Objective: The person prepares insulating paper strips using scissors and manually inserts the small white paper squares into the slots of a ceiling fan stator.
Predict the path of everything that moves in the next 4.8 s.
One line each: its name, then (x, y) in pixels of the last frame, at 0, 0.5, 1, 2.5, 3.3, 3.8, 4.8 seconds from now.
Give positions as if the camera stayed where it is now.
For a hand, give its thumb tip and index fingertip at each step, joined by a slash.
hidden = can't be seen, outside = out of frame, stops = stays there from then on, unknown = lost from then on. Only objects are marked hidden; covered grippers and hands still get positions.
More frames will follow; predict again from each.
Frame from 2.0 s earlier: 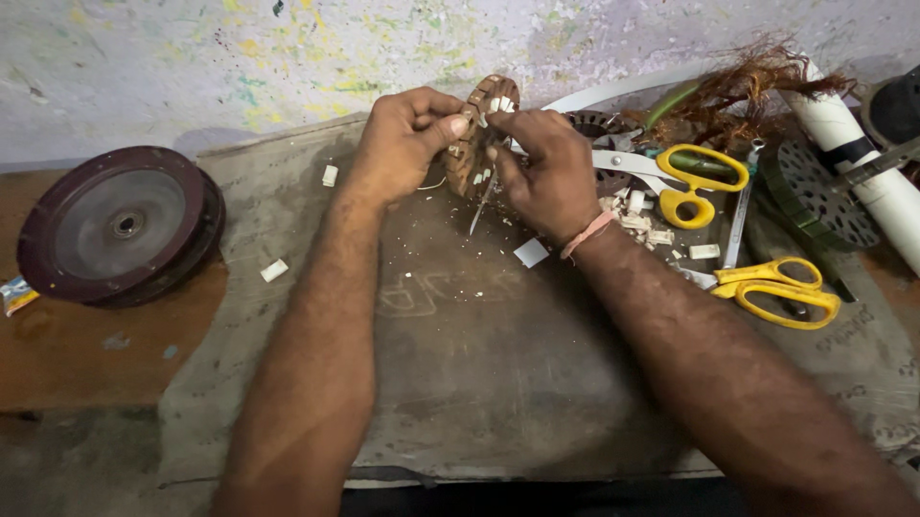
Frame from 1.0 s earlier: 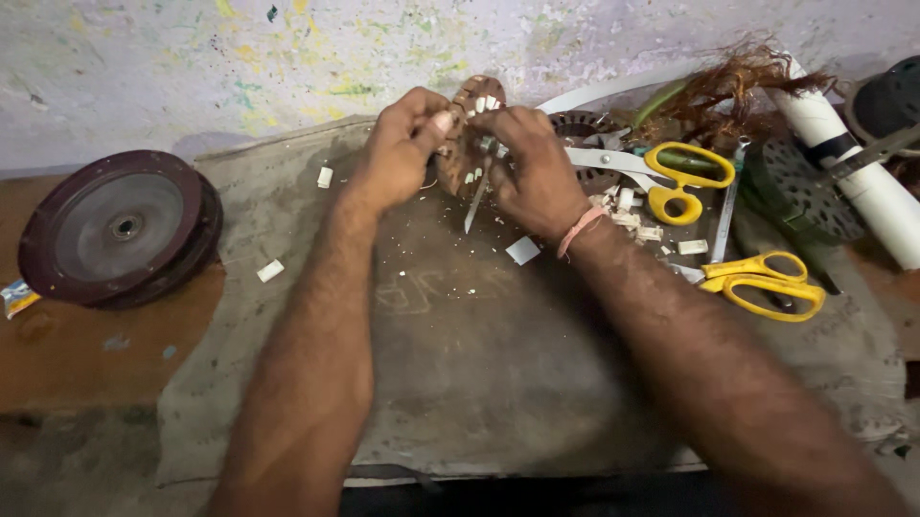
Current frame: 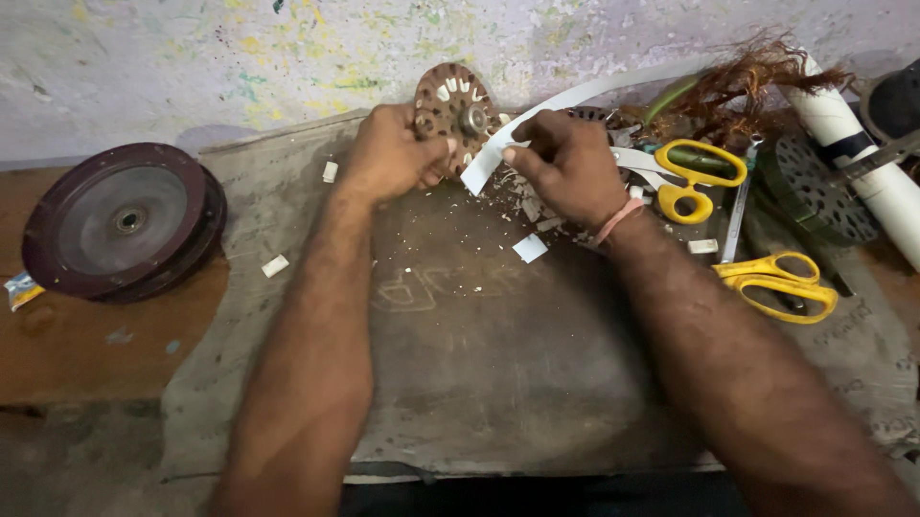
brown slotted fan stator: (454, 118) (461, 128) (460, 131) (476, 148) (459, 143) stops
small white paper square: (530, 247) (525, 252) (522, 250) (560, 250) (570, 306) stops
left hand: (450, 143)/(442, 138) (452, 119)/(438, 135) (440, 102)/(429, 131) (459, 97)/(455, 102) (561, 294)/(558, 284) (560, 293)/(559, 289) (559, 297)/(559, 296)
right hand: (505, 154)/(519, 142) (543, 259)/(522, 235) (539, 267)/(520, 235) (573, 245)/(574, 233) (581, 299)/(585, 286) (584, 302)/(578, 282) (583, 306)/(579, 291)

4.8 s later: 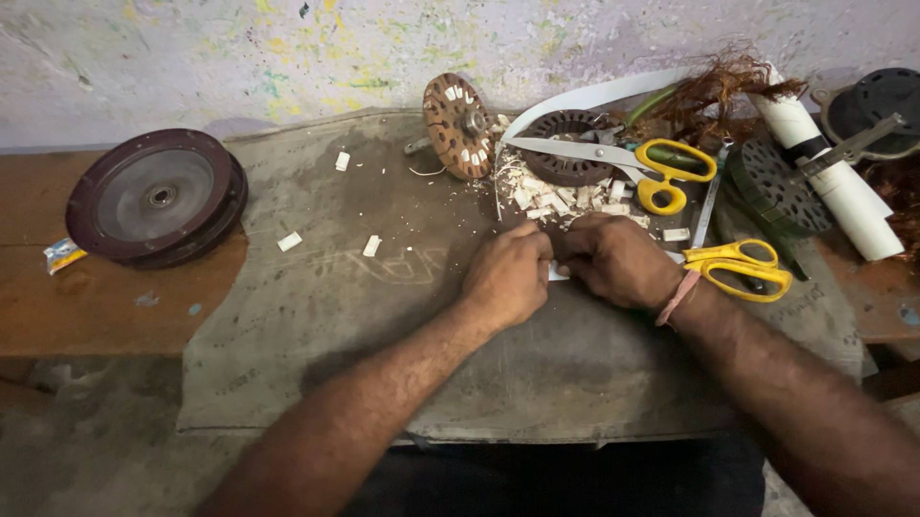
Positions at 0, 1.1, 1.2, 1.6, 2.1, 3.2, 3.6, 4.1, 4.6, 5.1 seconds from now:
small white paper square: (556, 270) (553, 274) (554, 274) (554, 270) (553, 269) (564, 260) (565, 259) (559, 250) stops
smaller yellow-handled scissors: (714, 264) (714, 264) (714, 264) (714, 264) (722, 252) (710, 277) (708, 289) (711, 288) (688, 269) (689, 273)
left hand: (544, 264)/(544, 263) (538, 267)/(540, 268) (533, 270)/(541, 268) (528, 276)/(544, 266) (547, 273)/(539, 266) (556, 281)/(546, 275) (557, 281)/(548, 273) (565, 260)/(542, 257) (532, 276)/(541, 221) (535, 279)/(547, 230)
right hand: (566, 272)/(563, 258) (576, 279)/(568, 272) (586, 284)/(562, 274) (602, 282)/(573, 268) (622, 245)/(615, 221) (576, 265)/(586, 257) (581, 258)/(587, 254) (601, 259)/(590, 238) (591, 265)/(562, 243) (588, 270)/(565, 256)

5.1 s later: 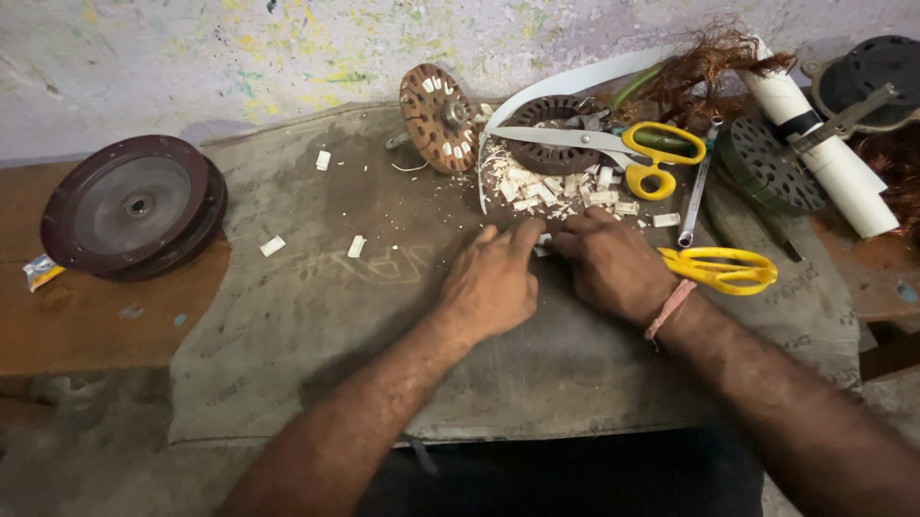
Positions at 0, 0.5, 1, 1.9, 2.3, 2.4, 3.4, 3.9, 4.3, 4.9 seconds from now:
smaller yellow-handled scissors: (683, 263) (691, 267) (698, 275) (709, 274) (703, 267) stops
left hand: (525, 274)/(535, 224) (526, 275)/(532, 235) (525, 276)/(533, 236) (528, 235)/(526, 233) (530, 246)/(530, 244) (535, 244)/(531, 241) (539, 245)/(538, 244) (539, 251)/(542, 249) (535, 252)/(536, 251) (527, 256)/(541, 249)
right hand: (579, 263)/(555, 250) (584, 278)/(553, 255) (591, 292)/(557, 258) (601, 256)/(605, 247) (576, 252)/(583, 236) (569, 251)/(566, 235) (563, 252)/(556, 240) (565, 253)/(559, 248) (569, 258)/(559, 256) (597, 276)/(594, 247)

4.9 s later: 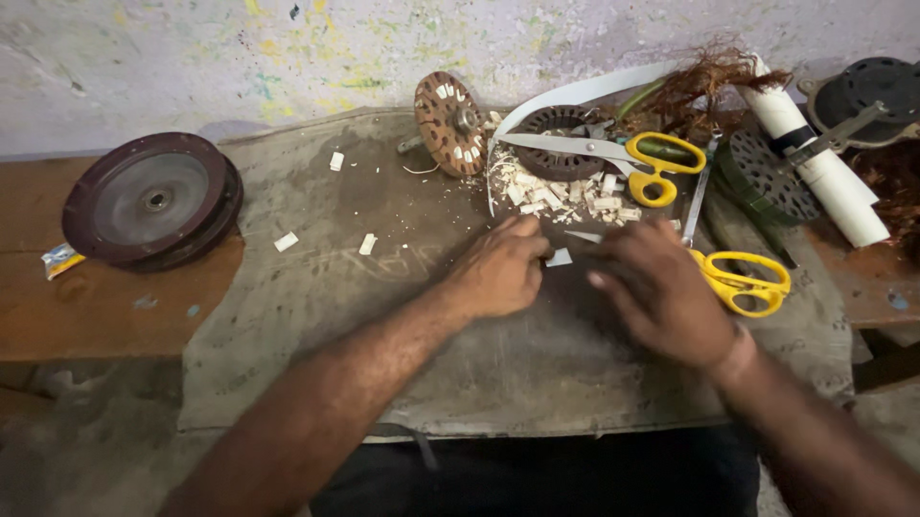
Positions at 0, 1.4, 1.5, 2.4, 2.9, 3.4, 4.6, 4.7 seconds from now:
smaller yellow-handled scissors: (709, 271) (716, 280) (717, 282) (705, 298) (702, 296) (685, 274) (697, 273) (697, 270)
left hand: (531, 263)/(544, 256) (561, 272)/(545, 266) (561, 277)/(545, 269) (559, 287)/(548, 276) (572, 295)/(551, 266) (539, 278)/(535, 233) (546, 252)/(552, 229) (543, 249)/(559, 222)
right hand: (599, 281)/(596, 253) (622, 257)/(604, 233) (607, 258)/(603, 241) (577, 260)/(576, 249) (592, 242)/(592, 231) (584, 273)/(561, 248) (597, 289)/(573, 271) (596, 288)/(576, 275)

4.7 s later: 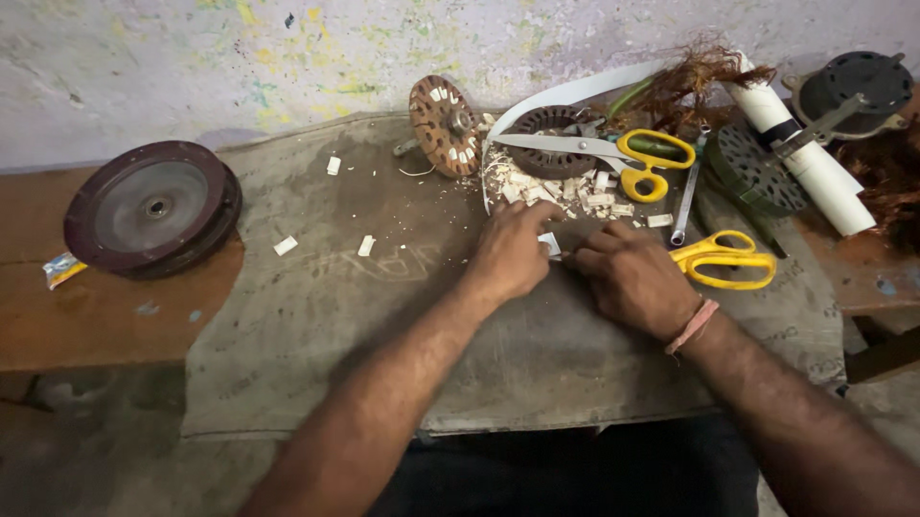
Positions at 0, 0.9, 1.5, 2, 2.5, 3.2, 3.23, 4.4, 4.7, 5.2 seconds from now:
brown slotted fan stator: (444, 126) (444, 126) (444, 126) (444, 126) (443, 121) (442, 114) (440, 113) (463, 125) stops
small white paper square: (549, 244) (491, 68) (479, 108) (466, 98) (459, 101) (438, 107) (438, 104) (461, 114) stops
left hand: (541, 242)/(556, 215) (465, 72)/(461, 29) (471, 104)/(468, 97) (456, 99)/(451, 95) (453, 102)/(443, 103) (394, 88)/(392, 98) (395, 86)/(392, 96) (452, 113)/(444, 70) (455, 118)/(456, 68) (456, 120)/(456, 69)
right hand: (593, 278)/(573, 266) (499, 69)/(505, 68) (492, 107)/(498, 106) (471, 115)/(466, 79) (461, 116)/(458, 90) (441, 115)/(442, 94) (442, 115)/(443, 95) (466, 112)/(471, 110) (469, 111)/(474, 113) (474, 131)/(472, 121)

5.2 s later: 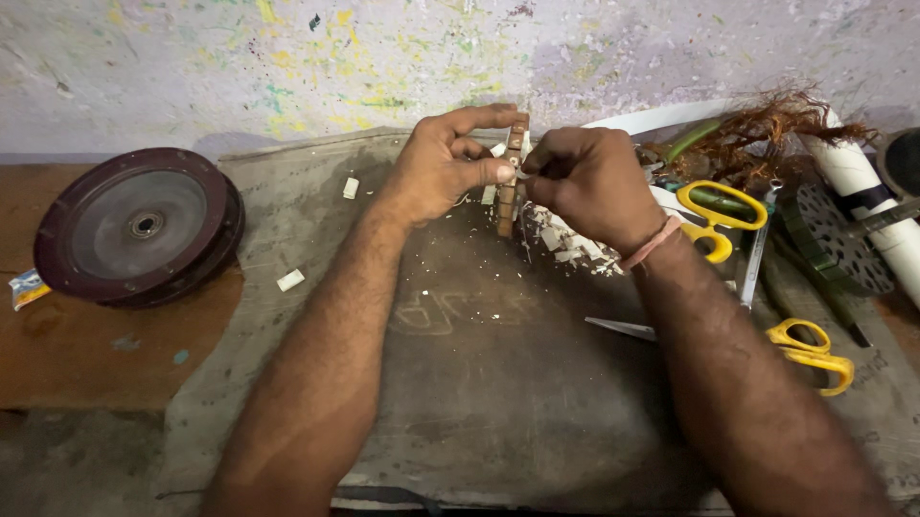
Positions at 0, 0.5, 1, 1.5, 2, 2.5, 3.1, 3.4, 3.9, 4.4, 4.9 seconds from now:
left hand: (509, 173)/(513, 116) (509, 173)/(515, 117) (508, 166)/(514, 114) (511, 165)/(513, 109) (508, 167)/(508, 112) (506, 169)/(513, 117) (509, 166)/(514, 116) (502, 158)/(495, 155) (505, 155)/(494, 161) (505, 149)/(491, 164) (505, 150)/(492, 154)
right hand: (530, 186)/(529, 176) (526, 184)/(525, 170) (521, 179)/(541, 172) (530, 182)/(543, 171) (534, 177)/(539, 166) (523, 178)/(530, 166) (523, 194)/(526, 106) (514, 196)/(519, 107) (511, 189)/(513, 108) (516, 182)/(513, 106) (522, 164)/(512, 111)

